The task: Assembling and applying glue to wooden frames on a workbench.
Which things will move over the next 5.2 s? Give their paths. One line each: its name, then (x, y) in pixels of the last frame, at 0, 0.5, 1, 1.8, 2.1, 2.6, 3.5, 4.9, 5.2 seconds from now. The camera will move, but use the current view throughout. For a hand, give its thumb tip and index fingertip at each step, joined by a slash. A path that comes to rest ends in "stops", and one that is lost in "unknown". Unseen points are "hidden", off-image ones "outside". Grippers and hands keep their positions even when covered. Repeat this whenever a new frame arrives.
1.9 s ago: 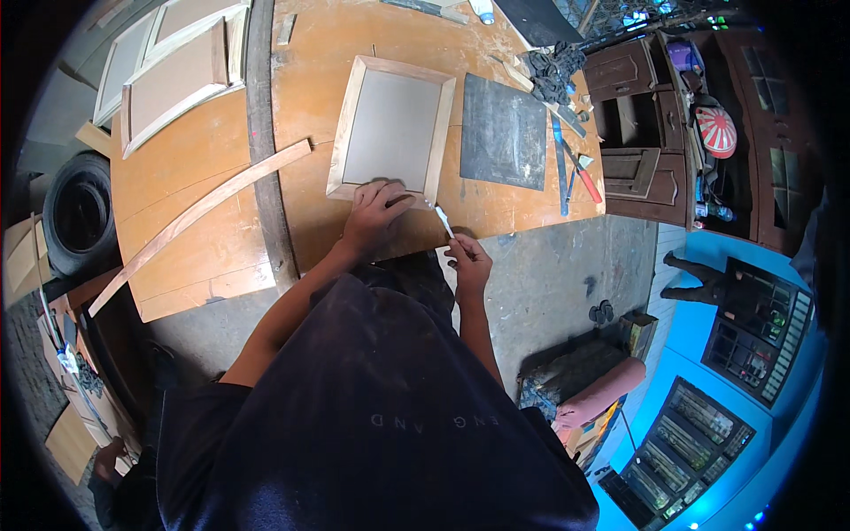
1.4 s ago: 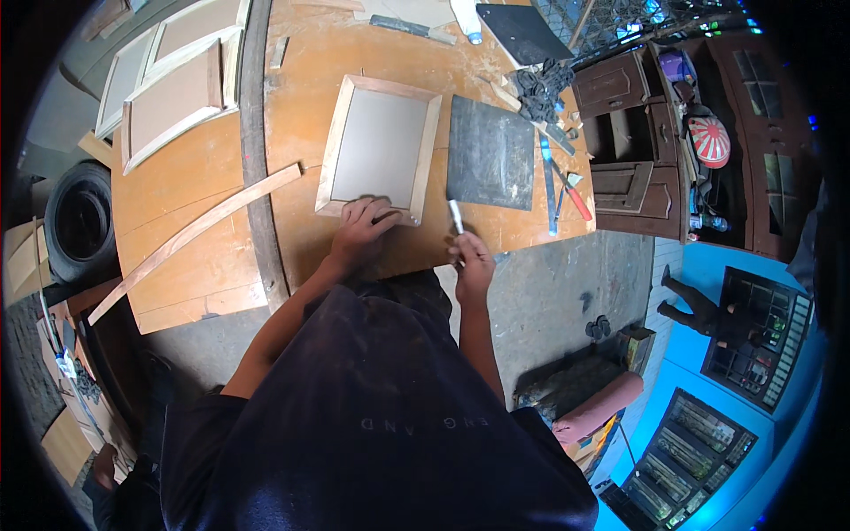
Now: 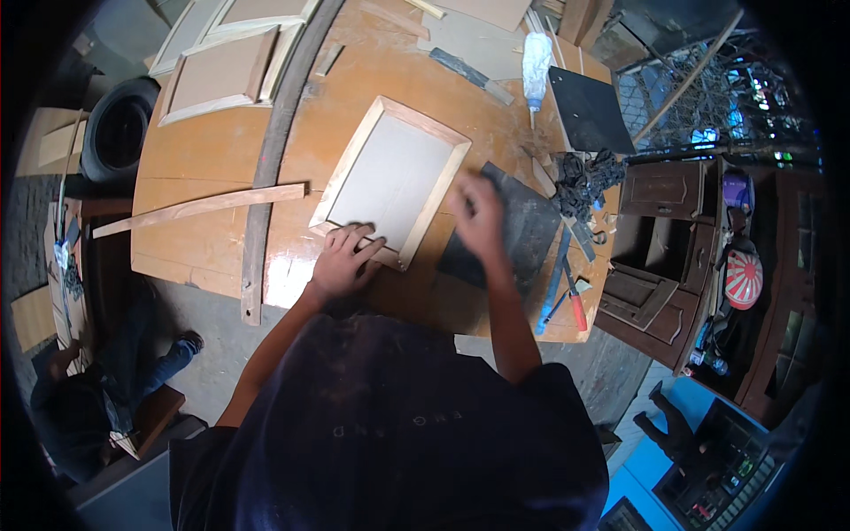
left hand: (375, 263)/(384, 239) (381, 260)/(385, 236) (383, 259)/(385, 234) (381, 259)/(385, 235) (381, 258)/(385, 234) (381, 256)/(384, 233) (375, 257)/(382, 235) (354, 245)/(372, 227) (392, 244)/(402, 224)
right hand: (456, 196)/(463, 180) (408, 286)/(407, 264) (405, 277)/(407, 250) (406, 293)/(404, 261) (409, 281)/(411, 249) (403, 284)/(399, 259) (415, 268)/(427, 234) (430, 260)/(441, 234) (425, 258)/(436, 234)

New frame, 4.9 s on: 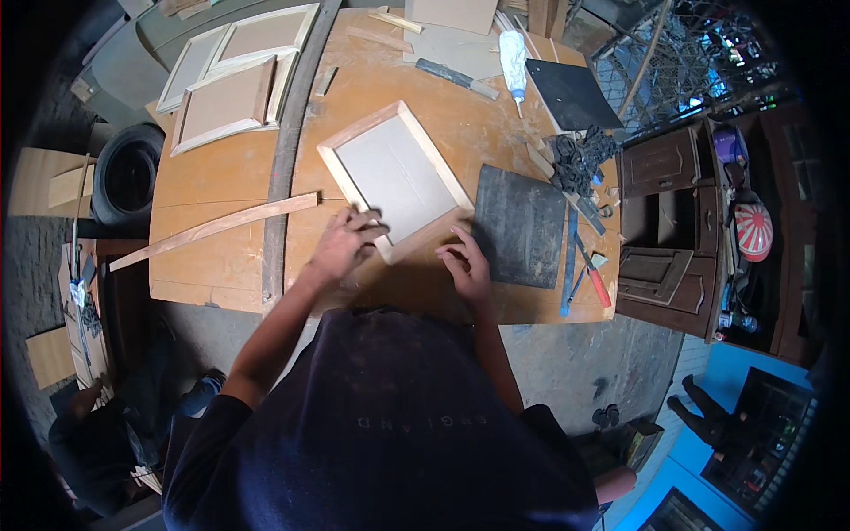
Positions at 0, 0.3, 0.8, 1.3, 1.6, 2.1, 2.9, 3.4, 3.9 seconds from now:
left hand: (370, 251)/(386, 231) (406, 245)/(414, 224) stops
right hand: (445, 254)/(452, 228) (441, 254)/(447, 230) (430, 259)/(430, 237) (432, 259)/(430, 238) (434, 268)/(430, 247) (429, 273)/(428, 251) (427, 253)/(433, 219) (429, 284)/(427, 257) (428, 281)/(428, 253)

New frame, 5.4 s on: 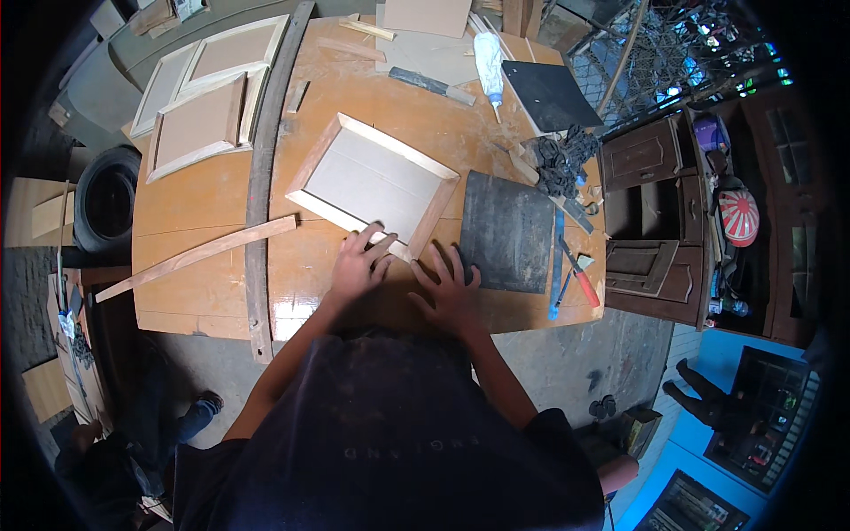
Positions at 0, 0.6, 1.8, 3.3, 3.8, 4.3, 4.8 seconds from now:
left hand: (390, 257)/(395, 237) (390, 257)/(395, 235) (389, 254)/(393, 232) (390, 252)/(393, 230) (389, 250)/(392, 228) (403, 242)/(385, 199) unknown
right hand: (411, 294)/(415, 261) (412, 283)/(419, 250) (403, 273)/(406, 244) (403, 285)/(409, 249) (395, 275)/(406, 232) (439, 268)/(476, 220) (462, 255)/(498, 223)

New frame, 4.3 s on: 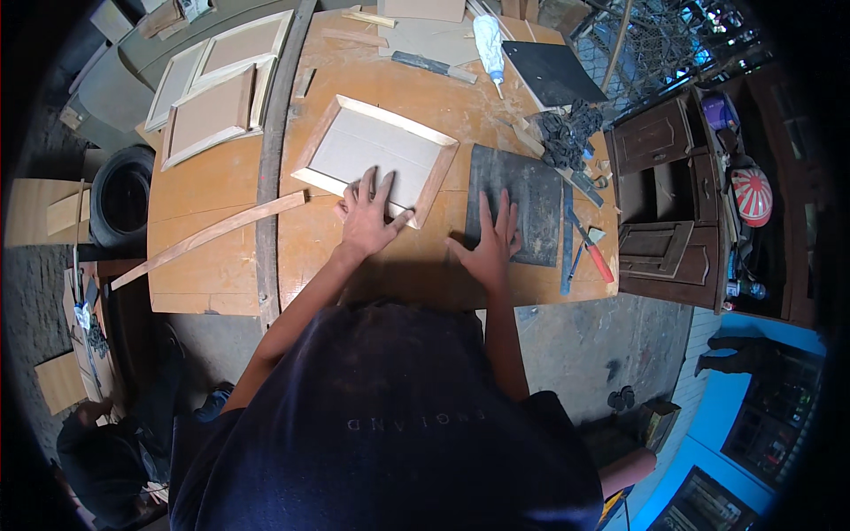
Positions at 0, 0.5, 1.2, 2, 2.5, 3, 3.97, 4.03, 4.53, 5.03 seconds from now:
light wooden frame with grey panel: (377, 158) (381, 160) (386, 162) (373, 192) (391, 174) stops
thin white-tipped glue stick: (499, 90) (499, 90) (501, 94) (503, 140) (485, 190) (435, 248) (432, 251) (433, 251) (434, 253) (481, 185)
right hand: (448, 243)/(483, 194) (470, 229)/(505, 196) (499, 108)/(515, 91) (511, 165)/(515, 154) (494, 211)/(497, 202) (453, 259)/(453, 255) (448, 261)/(450, 258) (448, 262)/(450, 259) (452, 265)/(453, 261) (489, 208)/(498, 198)

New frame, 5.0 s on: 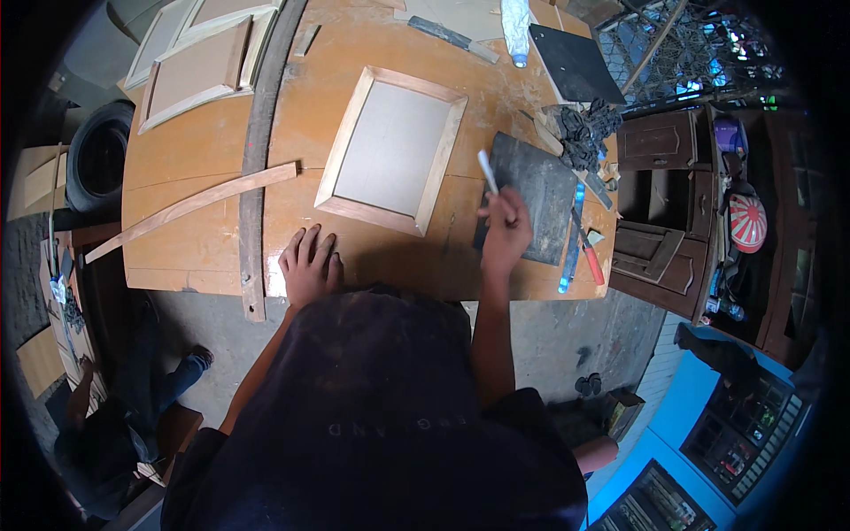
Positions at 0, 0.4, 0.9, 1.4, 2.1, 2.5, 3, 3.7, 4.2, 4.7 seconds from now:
thin white-tipped glue stick: (490, 175) (534, 100) (529, 82) (528, 76) stops
left hand: (334, 257)/(332, 235) (333, 263)/(332, 243) (332, 263)/(333, 244) (353, 235)/(344, 211) (388, 221)/(375, 188) stops
right hand: (494, 199)/(503, 188) (537, 113)/(552, 109) (530, 81)/(539, 83) (453, 187)/(447, 161) (444, 238)/(437, 208) (433, 239)/(425, 211) (431, 245)/(424, 217) (432, 238)/(426, 207) (424, 241)/(417, 212) (419, 245)/(416, 215)

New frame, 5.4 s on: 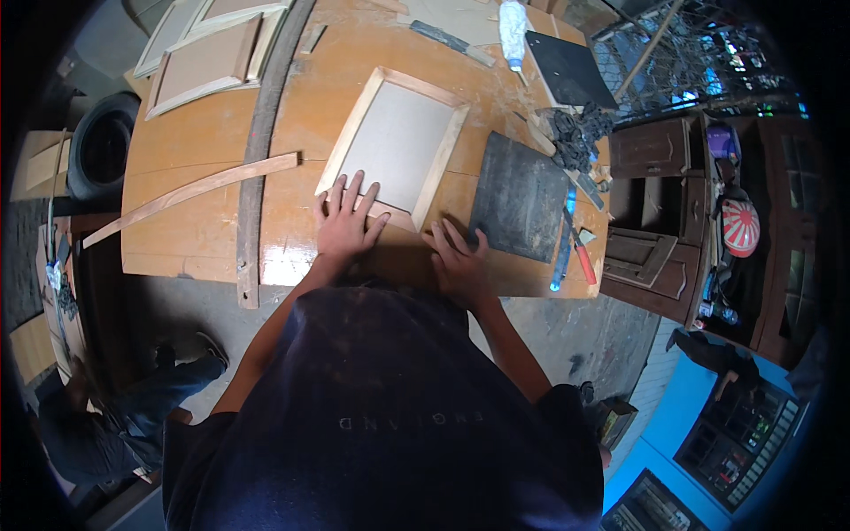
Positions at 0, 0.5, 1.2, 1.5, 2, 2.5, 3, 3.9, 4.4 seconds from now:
thin white-tipped glue stick: (523, 78) (523, 78) (523, 78) (523, 78) (523, 78) (525, 86) (523, 98) (451, 216) (453, 217)
left hand: (384, 216)/(374, 185) (384, 215)/(374, 183) (428, 185)/(425, 159) (387, 194)/(387, 162) (380, 213)/(381, 171) (381, 218)/(381, 175) (394, 209)/(389, 166) (398, 212)/(393, 177) unknown
right hand: (433, 256)/(426, 229) (441, 260)/(439, 231) (482, 225)/(501, 200) (444, 224)/(448, 194) (478, 203)/(488, 177) (523, 97)/(543, 88) (530, 117)/(548, 105) (462, 232)/(471, 216) (463, 230)/(472, 217)

